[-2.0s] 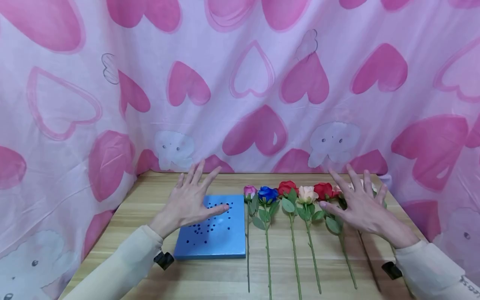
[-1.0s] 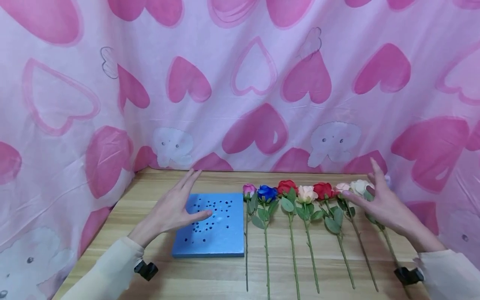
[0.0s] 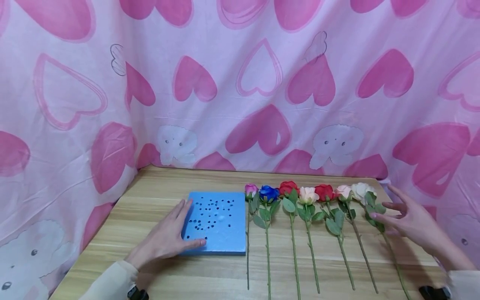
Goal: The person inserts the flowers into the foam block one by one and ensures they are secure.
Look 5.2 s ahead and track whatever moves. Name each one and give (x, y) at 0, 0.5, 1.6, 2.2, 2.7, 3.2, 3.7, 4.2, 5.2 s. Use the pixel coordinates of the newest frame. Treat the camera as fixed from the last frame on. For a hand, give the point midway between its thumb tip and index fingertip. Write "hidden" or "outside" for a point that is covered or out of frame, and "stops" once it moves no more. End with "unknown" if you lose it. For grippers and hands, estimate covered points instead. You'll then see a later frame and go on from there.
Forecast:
white rose: (380, 227) (380, 227) (380, 227) (383, 227) (387, 224) (388, 213) (391, 204) (390, 190) (342, 160)
right hand: (386, 199) (392, 215) (385, 230) (386, 229) (388, 229) (387, 219) (393, 209) (390, 196) (341, 167)

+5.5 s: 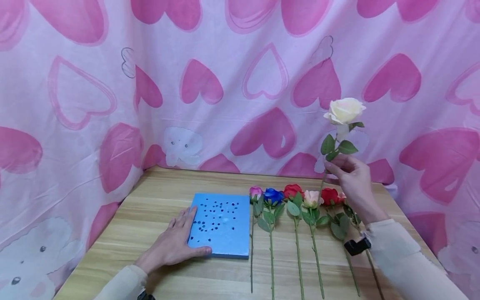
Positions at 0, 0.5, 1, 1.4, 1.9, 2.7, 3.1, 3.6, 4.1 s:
white rose: (331, 157) (305, 150) (290, 147) (274, 146) (255, 147) (223, 152) (212, 155) (208, 156) (206, 159)
right hand: (328, 163) (302, 155) (286, 152) (271, 150) (251, 150) (220, 155) (208, 159) (203, 161) (202, 163)

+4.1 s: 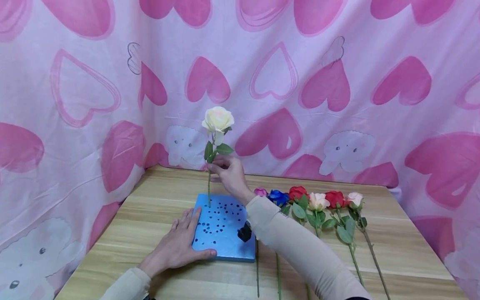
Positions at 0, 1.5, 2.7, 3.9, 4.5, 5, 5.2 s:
right hand: (208, 163) (210, 170) (230, 162) (303, 157) (341, 163) (369, 168) (378, 170)

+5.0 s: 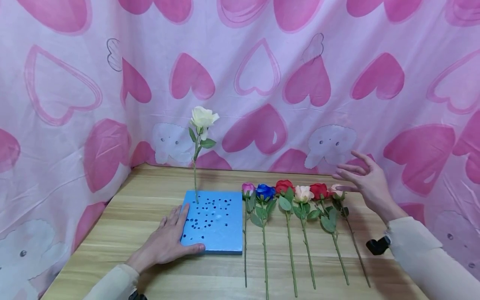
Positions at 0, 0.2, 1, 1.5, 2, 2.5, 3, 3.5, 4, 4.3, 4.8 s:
right hand: (348, 160) (357, 162) (366, 182) (359, 199) (357, 210) (354, 219) (352, 220) (350, 221) (349, 224) (350, 223) (352, 218)

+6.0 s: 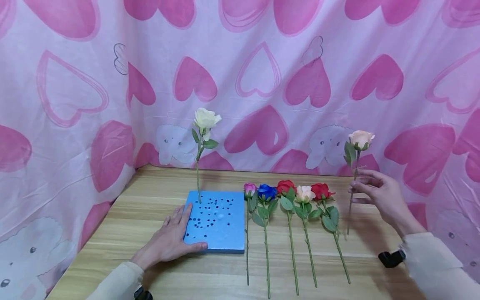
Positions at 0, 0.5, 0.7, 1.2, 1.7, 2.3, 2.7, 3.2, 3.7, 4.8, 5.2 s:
pale pink rose with dark stem: (355, 179) (338, 165) (332, 162) (318, 158) (301, 152) (280, 148) (267, 146) (252, 146) (239, 148) (216, 154) (213, 155)
right hand: (356, 179) (339, 167) (331, 165) (317, 163) (300, 158) (279, 153) (267, 151) (252, 151) (237, 153) (215, 158) (212, 160)

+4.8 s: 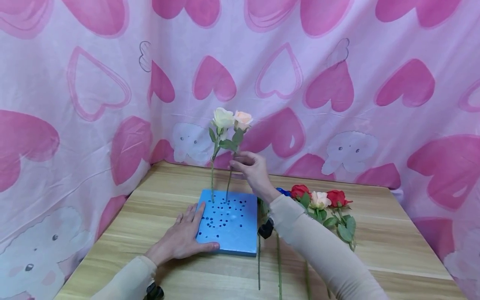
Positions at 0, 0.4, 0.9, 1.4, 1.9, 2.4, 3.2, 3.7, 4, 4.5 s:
right hand: (232, 159) (228, 161) (228, 163) (228, 165) (230, 167) (233, 166) (243, 163) (261, 165) (274, 164) (298, 165)

